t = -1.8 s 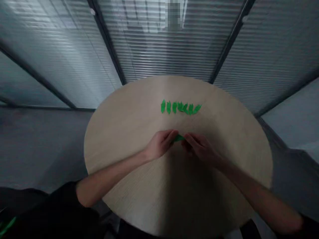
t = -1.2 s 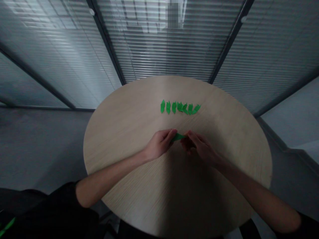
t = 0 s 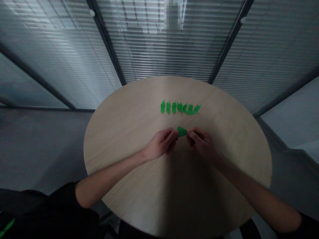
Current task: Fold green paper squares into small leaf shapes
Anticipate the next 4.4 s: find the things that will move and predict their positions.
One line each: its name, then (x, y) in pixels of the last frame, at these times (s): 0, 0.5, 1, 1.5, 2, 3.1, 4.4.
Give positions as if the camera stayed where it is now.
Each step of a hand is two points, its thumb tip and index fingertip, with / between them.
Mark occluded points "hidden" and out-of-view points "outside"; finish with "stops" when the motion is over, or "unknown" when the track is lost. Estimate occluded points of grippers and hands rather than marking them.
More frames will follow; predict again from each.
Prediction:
left hand: (179, 131)/(177, 140) (184, 143)/(180, 134) (181, 133)/(178, 137) (176, 138)/(181, 133) (180, 142)/(182, 134) (181, 140)/(179, 133) (175, 135)/(177, 133)
right hand: (187, 130)/(189, 140) (185, 130)/(188, 142) (181, 136)/(186, 140) (183, 135)/(182, 136) (184, 133)/(181, 137) (185, 137)/(183, 133) (187, 139)/(183, 134)

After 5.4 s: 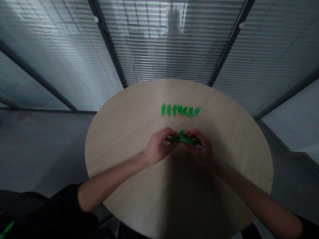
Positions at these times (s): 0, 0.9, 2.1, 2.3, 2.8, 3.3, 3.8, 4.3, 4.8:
right hand: (183, 140)/(183, 136) (184, 142)/(186, 132) (186, 141)/(184, 138) (187, 139)/(185, 138) (187, 138)/(184, 136) (188, 138)/(188, 138) (187, 138)/(188, 140) stops

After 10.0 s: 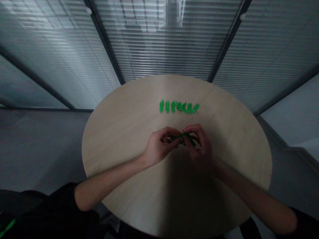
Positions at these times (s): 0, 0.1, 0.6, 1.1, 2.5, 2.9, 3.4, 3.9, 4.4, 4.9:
left hand: (183, 140)/(181, 136) (183, 140)/(180, 136) (183, 139)/(180, 136) (180, 138)/(181, 134) (180, 138)/(179, 138) (179, 139)/(178, 141) (179, 138)/(177, 141) (179, 139)/(174, 144) (178, 137)/(175, 141) (182, 139)/(180, 139)

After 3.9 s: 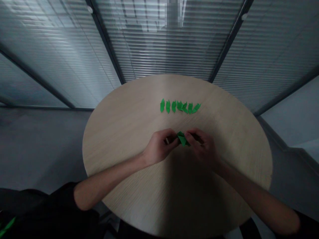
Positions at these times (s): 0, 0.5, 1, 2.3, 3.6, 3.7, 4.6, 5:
left hand: (179, 139)/(175, 144) (178, 137)/(175, 141) (182, 139)/(180, 139) (179, 139)/(179, 139) (181, 139)/(179, 139) (180, 138)/(180, 139) (179, 135)/(176, 141) (180, 141)/(179, 142)

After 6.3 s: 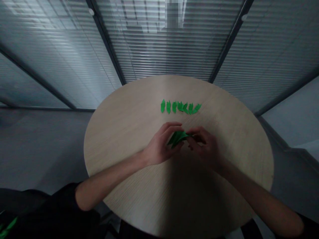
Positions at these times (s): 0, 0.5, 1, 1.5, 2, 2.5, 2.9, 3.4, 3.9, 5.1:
green folded paper: (178, 137) (177, 139) (175, 140) (173, 141) (171, 139) (170, 138) (169, 137) (169, 137) (169, 136) (170, 139)
left hand: (181, 143)/(184, 132) (178, 145)/(181, 137) (178, 144)/(182, 138) (179, 144)/(182, 139) (178, 143)/(179, 138) (180, 139)/(177, 137) (178, 137)/(175, 136) (178, 137)/(175, 136) (178, 137)/(175, 135) (179, 140)/(178, 138)
right hand: (185, 137)/(186, 135) (186, 137)/(186, 137) (185, 140)/(183, 139) (184, 140)/(185, 138) (184, 140)/(186, 140) (182, 140)/(185, 139) (182, 140)/(185, 137) (182, 139)/(183, 139) (184, 140)/(183, 140) (181, 140)/(182, 142)

